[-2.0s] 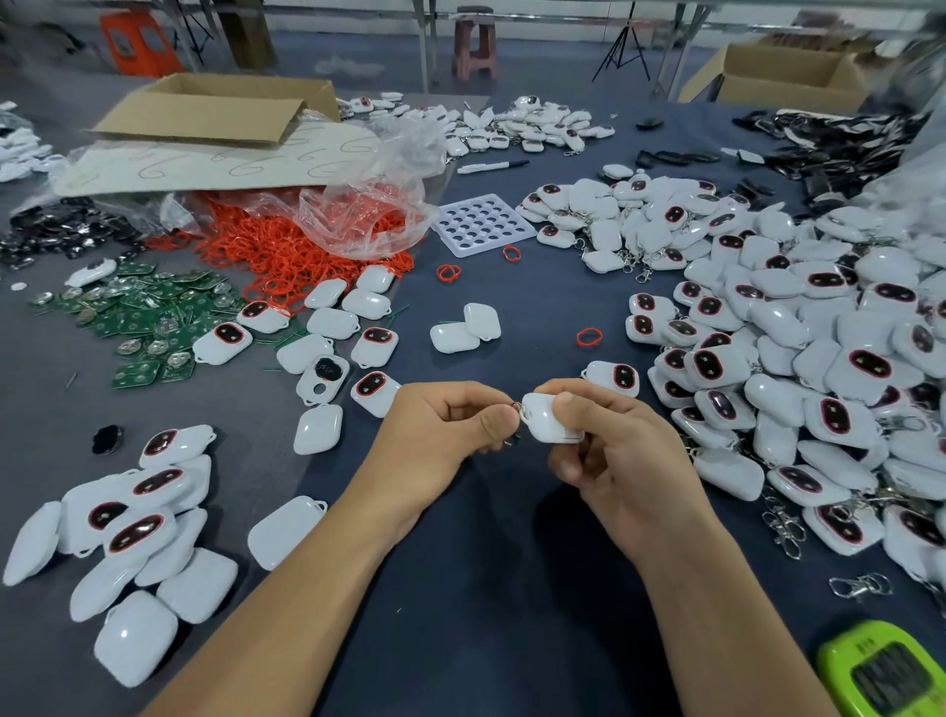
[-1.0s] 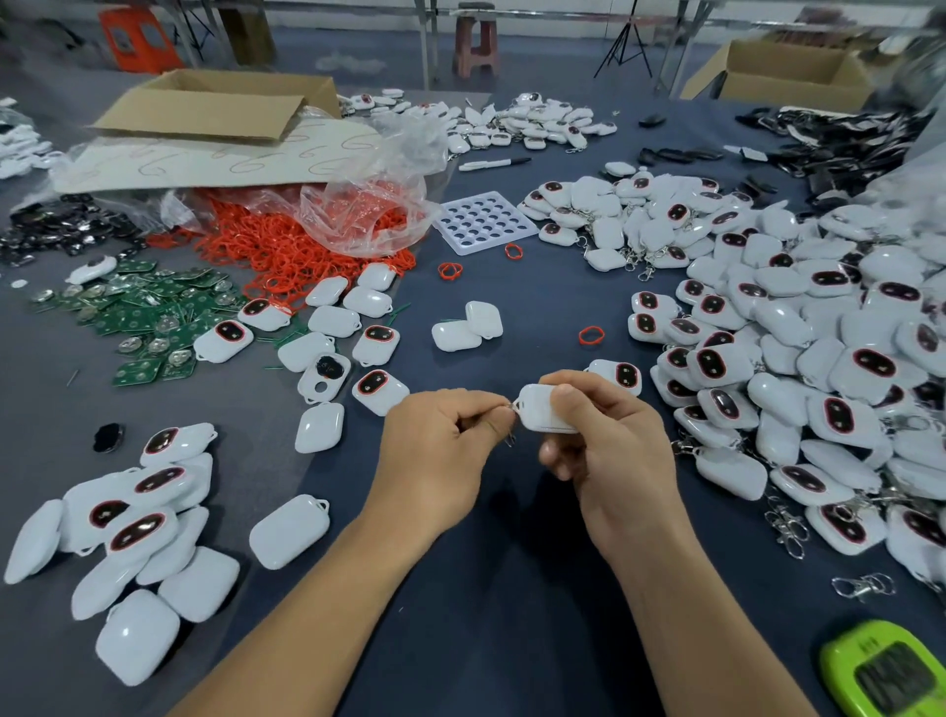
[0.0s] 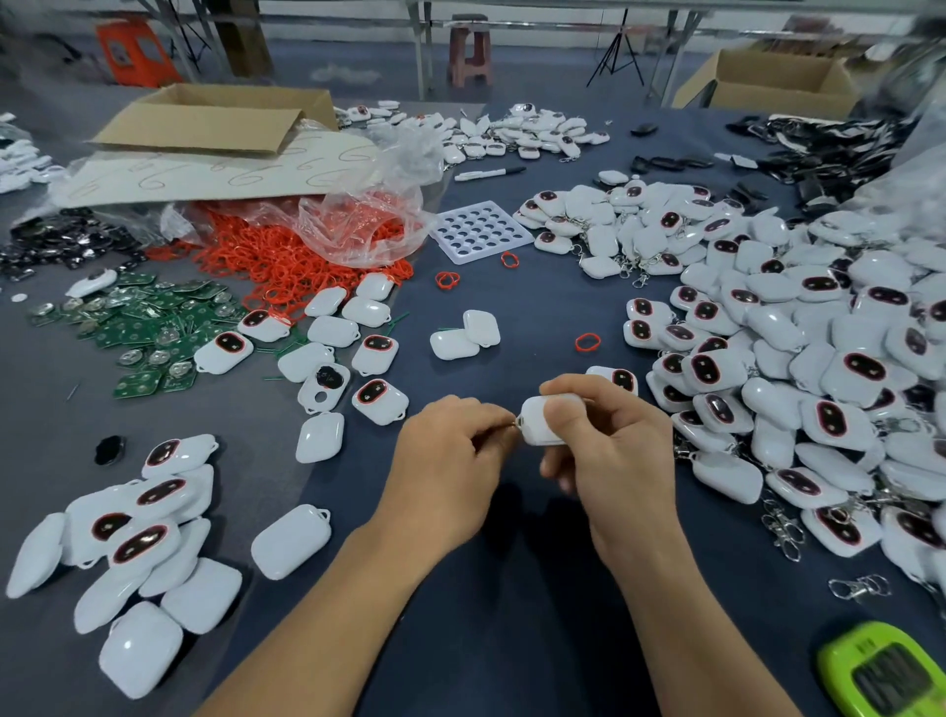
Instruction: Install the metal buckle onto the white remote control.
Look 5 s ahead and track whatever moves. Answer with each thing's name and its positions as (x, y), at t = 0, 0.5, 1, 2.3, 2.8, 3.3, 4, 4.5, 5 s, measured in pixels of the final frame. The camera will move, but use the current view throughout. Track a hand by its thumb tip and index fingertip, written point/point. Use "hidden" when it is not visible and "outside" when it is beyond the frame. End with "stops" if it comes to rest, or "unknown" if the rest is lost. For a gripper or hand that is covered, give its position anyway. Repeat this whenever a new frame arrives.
white remote control: (380, 401) (380, 401) (380, 401) (593, 386) (657, 390) (536, 401) (531, 424) (552, 422) (563, 421)
metal buckle: hidden hidden hidden hidden hidden (496, 443) (493, 421) (503, 426) (484, 410)
left hand: (508, 426)/(516, 441) (514, 414)/(527, 435) (490, 416)/(499, 421) (515, 424)/(508, 386) (608, 451)/(627, 423) (489, 439)/(500, 423) (478, 434)/(494, 410) (496, 431)/(510, 418) (492, 419)/(483, 408)
right hand: (552, 405)/(541, 399) (551, 401)/(539, 394) (533, 422)/(519, 401) (579, 382)/(560, 373) (655, 382)/(629, 391) (528, 389)/(510, 396) (501, 436)/(492, 418) (517, 430)/(512, 420) (520, 423)/(523, 421)

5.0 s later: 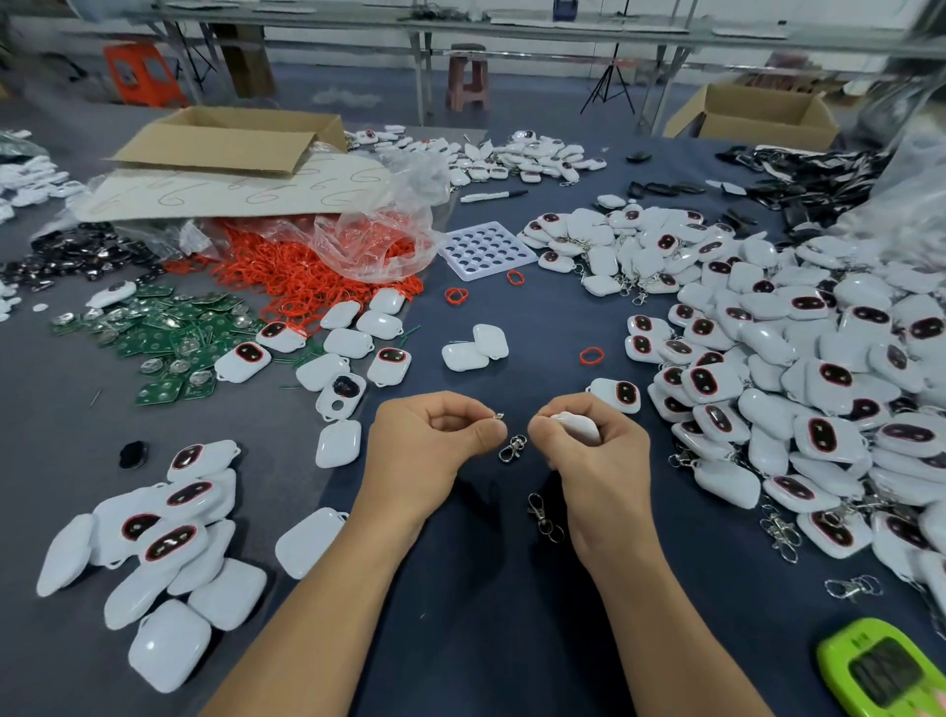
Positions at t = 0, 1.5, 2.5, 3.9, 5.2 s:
white remote control: (575, 427) (575, 435) (571, 436) (546, 445) (553, 446)
metal buckle: (498, 417) (527, 433) (523, 442) (512, 463) (520, 454)
left hand: (505, 426)/(497, 416) (520, 436)/(535, 423) (518, 454)/(529, 449) (506, 469)/(521, 465) (524, 455)/(538, 435)
right hand: (532, 430)/(536, 428) (530, 444)/(524, 437) (526, 445)/(526, 450) (535, 441)/(549, 426) (550, 452)/(557, 432)

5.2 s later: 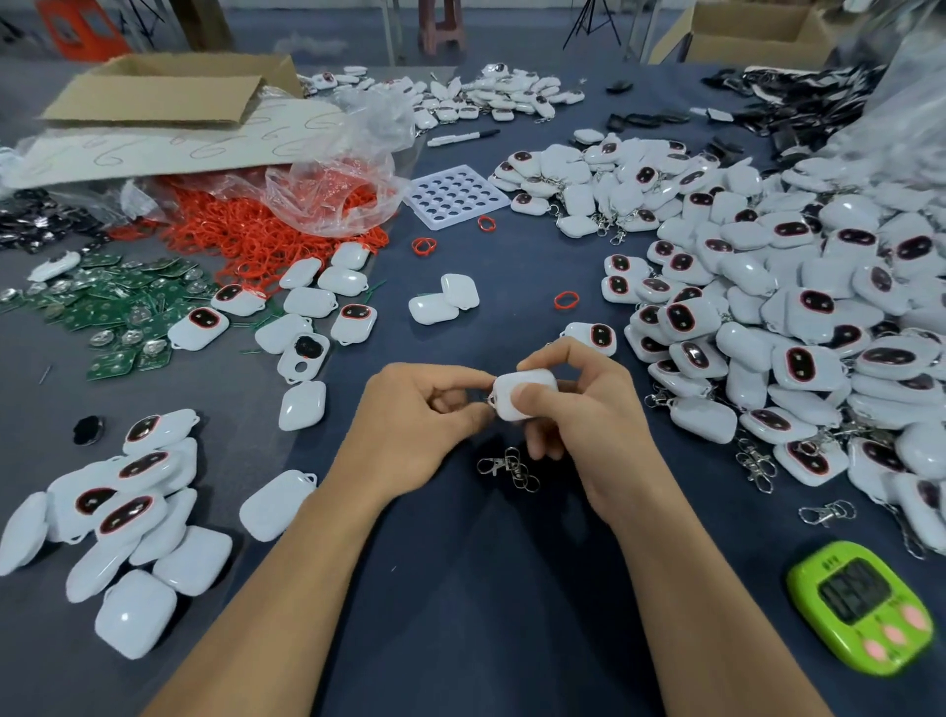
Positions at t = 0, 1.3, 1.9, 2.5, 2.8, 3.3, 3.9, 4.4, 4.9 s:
white remote control: (523, 393) (520, 380) (521, 370) (507, 389) (523, 372) (513, 385) hidden hidden hidden
white remote control: (301, 405) (301, 405) (301, 405) (301, 405) (301, 405) (301, 405) hidden hidden (438, 386)
metal buckle: (489, 404) (485, 410) (489, 377) (487, 416) (497, 385) (491, 408) hidden hidden hidden
left hand: (493, 404)/(506, 383) (480, 388)/(495, 397) (503, 383)/(513, 400) (467, 415)/(471, 439) (496, 391)/(515, 395) (475, 397)/(471, 433) (371, 379)/(335, 329) (374, 400)/(381, 315) (432, 388)/(438, 304)
right hand: (519, 400)/(526, 379) (513, 378)/(514, 360) (522, 361)/(509, 351) (499, 390)/(488, 359) (529, 361)/(510, 348) (510, 387)/(502, 360) (625, 352)/(637, 255) (528, 402)/(515, 358) (455, 435)/(462, 360)

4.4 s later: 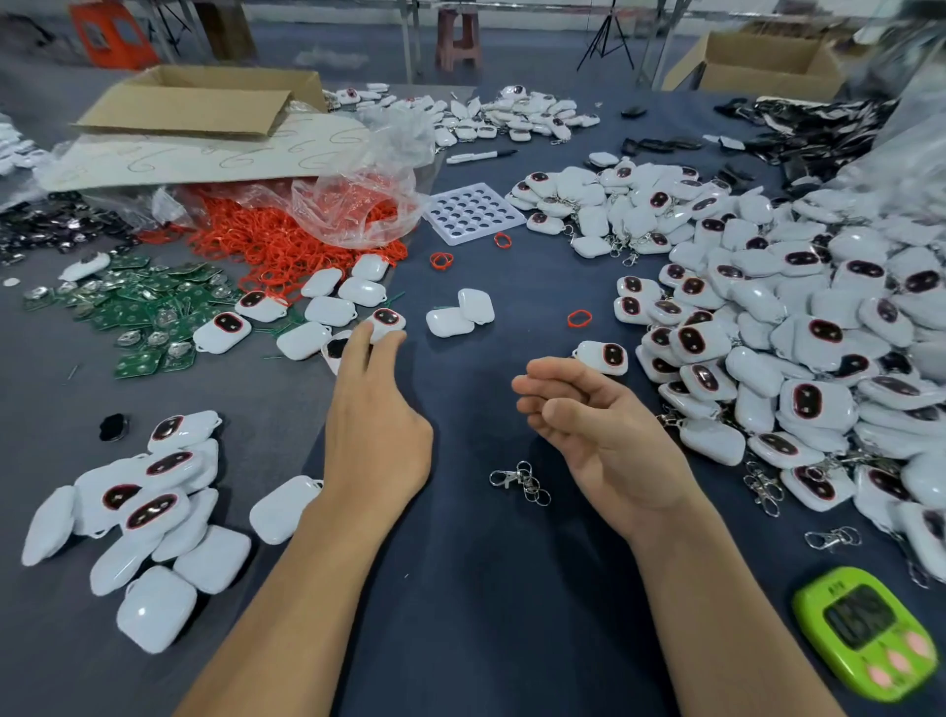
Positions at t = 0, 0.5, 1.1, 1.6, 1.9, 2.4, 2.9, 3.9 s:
white remote control: hidden (457, 398) (512, 402) (593, 390) (580, 399) (550, 417) (558, 414) (566, 411)
metal buckle: (507, 478) (507, 478) (507, 478) (530, 489) (520, 445) (510, 408) (513, 405) (512, 428)
left hand: (390, 409)/(400, 326) (448, 400)/(458, 319) (500, 401)/(498, 342) (523, 491)/(542, 477) (516, 443)/(528, 436) (497, 402)/(512, 395) (504, 404)/(507, 398) (501, 424)/(516, 414)
right hand: (542, 417)/(531, 374) (469, 446)/(479, 373) (479, 428)/(494, 376) (581, 385)/(571, 345) (549, 410)/(538, 383) (500, 422)/(500, 416) (508, 417)/(508, 416) (519, 422)/(508, 415)

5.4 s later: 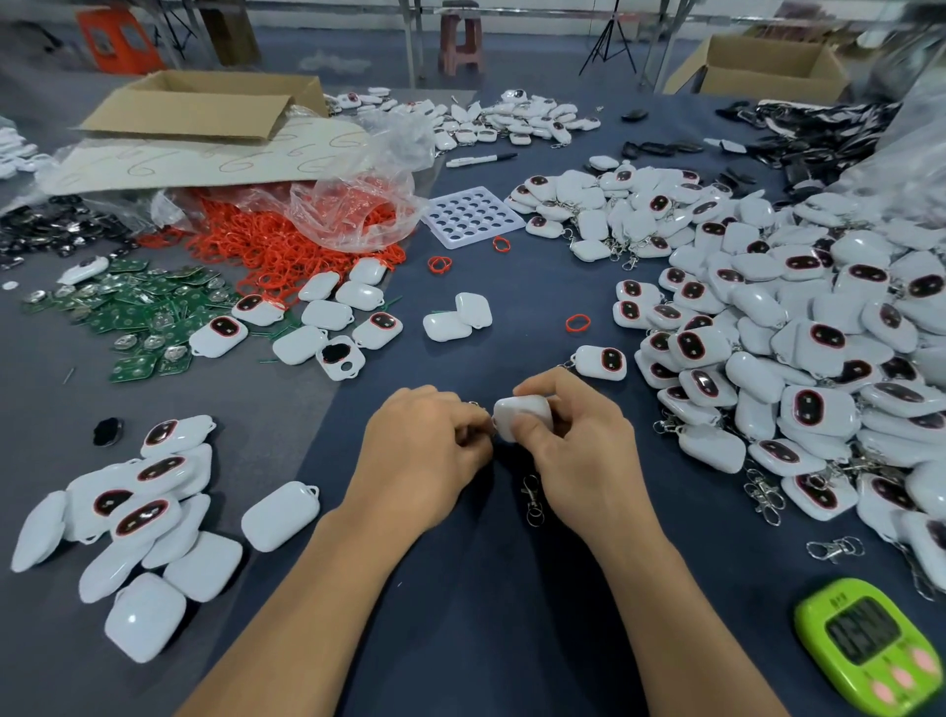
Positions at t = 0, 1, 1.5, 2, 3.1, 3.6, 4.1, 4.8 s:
white remote control: (522, 417) (550, 403) (561, 414) (545, 430) (552, 417) (550, 425) (549, 427) (540, 410)
metal buckle: (486, 421) (494, 426) (476, 418) (516, 416) (510, 408) (511, 426) (515, 428) (442, 384)
left hand: (485, 428)/(488, 434) (478, 426)/(494, 415) (494, 412)/(507, 416) (509, 409)/(517, 398) (505, 415)/(513, 402) (501, 422)/(515, 408) (513, 429)/(516, 417) (442, 397)/(447, 398)
right hand: (518, 413)/(517, 405) (546, 407)/(544, 388) (548, 417)/(535, 388) (516, 429)/(512, 427) (517, 419)/(513, 410) (521, 424)/(514, 423) (524, 421)/(515, 421) (530, 401)/(521, 374)

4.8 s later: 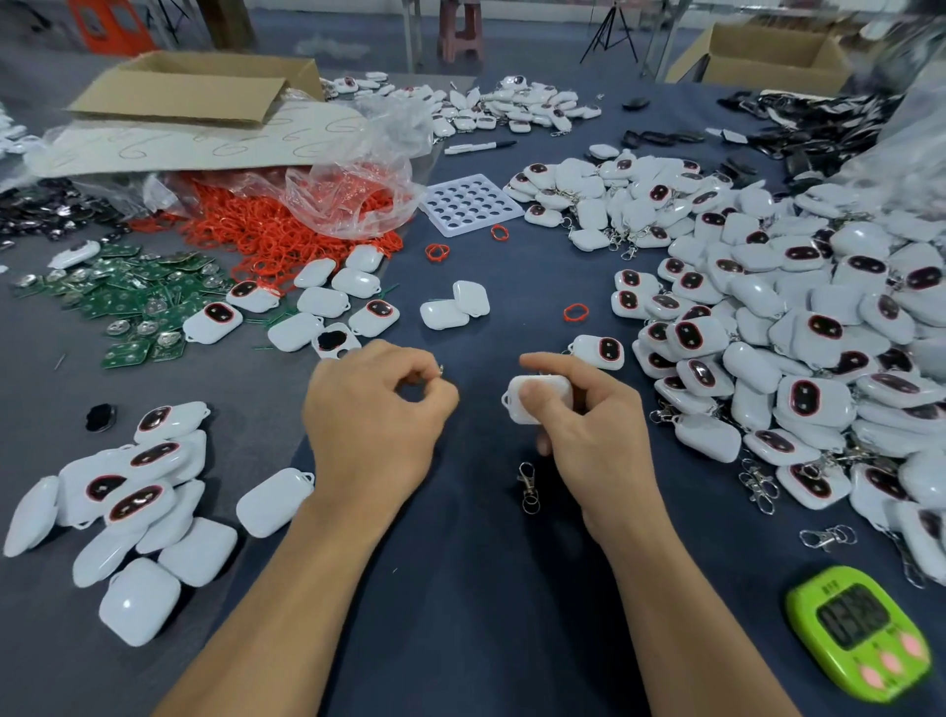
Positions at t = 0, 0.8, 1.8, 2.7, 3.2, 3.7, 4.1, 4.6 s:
metal buckle: (439, 371) (493, 425) (507, 424) (495, 407) (502, 414) (497, 404) (501, 402) (514, 399)
left hand: (439, 384)/(444, 386) (488, 420)/(500, 422) (512, 413)/(509, 415) (487, 408)/(483, 431) (505, 394)/(523, 392) (486, 407)/(495, 420) (487, 406)/(506, 396) (492, 391)/(514, 377)
right hand: (527, 389)/(518, 362) (518, 397)/(519, 389) (535, 407)/(534, 382) (530, 399)/(527, 379) (538, 383)/(523, 372) (532, 393)/(529, 376) (549, 384)/(535, 378) (553, 381)/(535, 376)

